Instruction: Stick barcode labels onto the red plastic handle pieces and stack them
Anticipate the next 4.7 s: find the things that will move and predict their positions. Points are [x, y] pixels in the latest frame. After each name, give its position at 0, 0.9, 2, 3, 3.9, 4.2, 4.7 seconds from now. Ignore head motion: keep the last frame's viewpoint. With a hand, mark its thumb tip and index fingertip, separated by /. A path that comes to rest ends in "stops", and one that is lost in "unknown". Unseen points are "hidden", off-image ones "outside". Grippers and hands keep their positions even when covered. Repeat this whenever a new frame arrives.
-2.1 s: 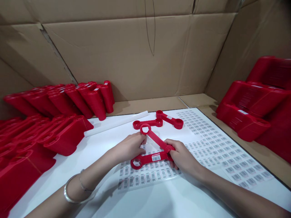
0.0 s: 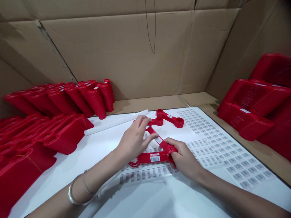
bunch of red plastic handles: [153, 156] [150, 156] [151, 156] [151, 159] [151, 154] [149, 160] [148, 164]
left hand: [157, 134]/[153, 123] [142, 142]/[141, 147] [158, 137]/[154, 142] [159, 138]/[152, 125] [138, 137]/[139, 139] [137, 146]/[139, 151] [136, 148]/[138, 151]
right hand: [170, 155]/[163, 154] [168, 155]/[163, 155] [170, 155]/[163, 154] [170, 158]/[163, 157] [169, 153]/[158, 149] [167, 159]/[158, 159] [169, 162]/[156, 161]

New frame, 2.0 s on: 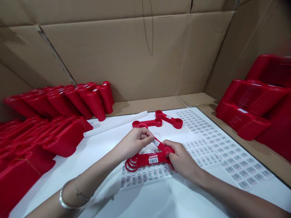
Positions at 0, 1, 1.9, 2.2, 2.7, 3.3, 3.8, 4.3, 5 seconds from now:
bunch of red plastic handles: [150, 157] [150, 161] [150, 155] [148, 161] [147, 165] [146, 168] [147, 163] [148, 168] [149, 170]
left hand: [156, 138]/[152, 143] [157, 139]/[151, 127] [137, 139]/[137, 141] [136, 148]/[138, 153] [135, 150]/[137, 153] [133, 154]/[134, 154] [140, 151]/[135, 156] [148, 150]/[145, 157] [147, 151]/[144, 155]
right hand: [169, 156]/[162, 156] [169, 159]/[162, 158] [168, 154]/[157, 151] [165, 160]/[157, 160] [168, 163]/[155, 162] [168, 165]/[156, 165] [166, 160]/[158, 162] [168, 165]/[160, 167] [167, 169]/[157, 170]

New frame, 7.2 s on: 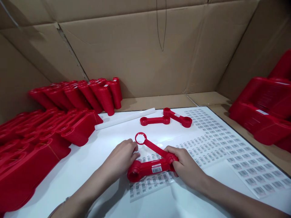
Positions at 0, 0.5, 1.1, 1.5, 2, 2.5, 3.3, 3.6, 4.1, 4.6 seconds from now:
bunch of red plastic handles: [153, 165] [153, 165] [154, 161] [153, 164] [155, 167] [156, 168] [161, 174] [166, 176] [175, 177] [165, 119]
left hand: [137, 152]/[135, 155] [137, 152]/[137, 152] [140, 149]/[138, 153] [153, 144]/[148, 151] [157, 147]/[154, 153] [156, 147]/[153, 153] [153, 151]/[151, 157] [164, 201]/[163, 170] [161, 186]/[158, 176] [166, 122]/[165, 121]
right hand: [174, 164]/[166, 165] [174, 164]/[167, 165] [175, 160]/[168, 162] [173, 163]/[164, 163] [173, 166]/[165, 165] [174, 168]/[166, 167] [187, 176]/[170, 171] [190, 172]/[179, 172] [205, 191]/[176, 161] [174, 125]/[174, 128]

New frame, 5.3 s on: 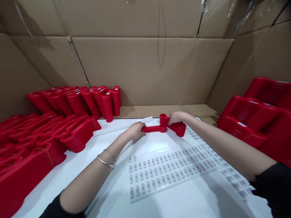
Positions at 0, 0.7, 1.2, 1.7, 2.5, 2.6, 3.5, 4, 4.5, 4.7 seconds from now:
small bunch of red plastic handles: [153, 128] [152, 130] [152, 126] [160, 135] [152, 148] [152, 148] [152, 148] [151, 149] [151, 152] [150, 153]
left hand: [144, 133]/[145, 132] [142, 135]/[143, 132] [142, 127]/[144, 125] [138, 141]/[139, 132] [140, 159]/[140, 160] [140, 159]/[140, 160] [154, 154]/[150, 159] [153, 152]/[149, 157] [152, 154]/[147, 157] [148, 149]/[145, 146]
right hand: [172, 126]/[171, 125] [162, 119]/[160, 116] [161, 132]/[159, 132] [169, 149]/[167, 150] [163, 161]/[150, 147] [163, 161]/[150, 148] [164, 162]/[148, 147] [163, 164]/[147, 152] [163, 166]/[146, 153] [162, 167]/[146, 155]

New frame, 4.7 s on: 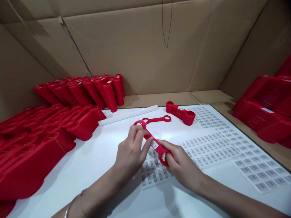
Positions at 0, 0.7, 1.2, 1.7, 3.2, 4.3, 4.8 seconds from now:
small bunch of red plastic handles: [153, 142] [155, 141] [155, 153] [155, 152] [155, 157] [157, 158] [155, 156]
left hand: [150, 138]/[147, 135] [137, 131]/[143, 127] [139, 145]/[141, 145] [138, 149]/[140, 150] [156, 141]/[152, 147] [156, 144]/[153, 145] [155, 141]/[148, 127]
right hand: [166, 156]/[149, 143] [171, 152]/[153, 137] [170, 156]/[151, 143] [170, 157]/[151, 144] [169, 159]/[149, 144] [170, 160]/[150, 145] [170, 161]/[150, 146]

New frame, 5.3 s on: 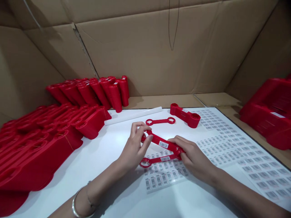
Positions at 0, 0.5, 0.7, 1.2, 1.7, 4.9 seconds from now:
small bunch of red plastic handles: [161, 148] [163, 148] [164, 145] [167, 142] [225, 128] hidden
sheet of barcode labels: [184, 162] [184, 162] [184, 162] [184, 162] [183, 160] [155, 160]
left hand: [151, 136]/[152, 132] [158, 146]/[155, 141] [160, 155]/[157, 143] [159, 144]/[157, 136] [155, 160]/[161, 145] [147, 126]/[148, 124]
right hand: [182, 154]/[164, 147] [185, 149]/[174, 148] [186, 149]/[177, 148] [187, 142]/[179, 144] [232, 141]/[221, 140] unknown

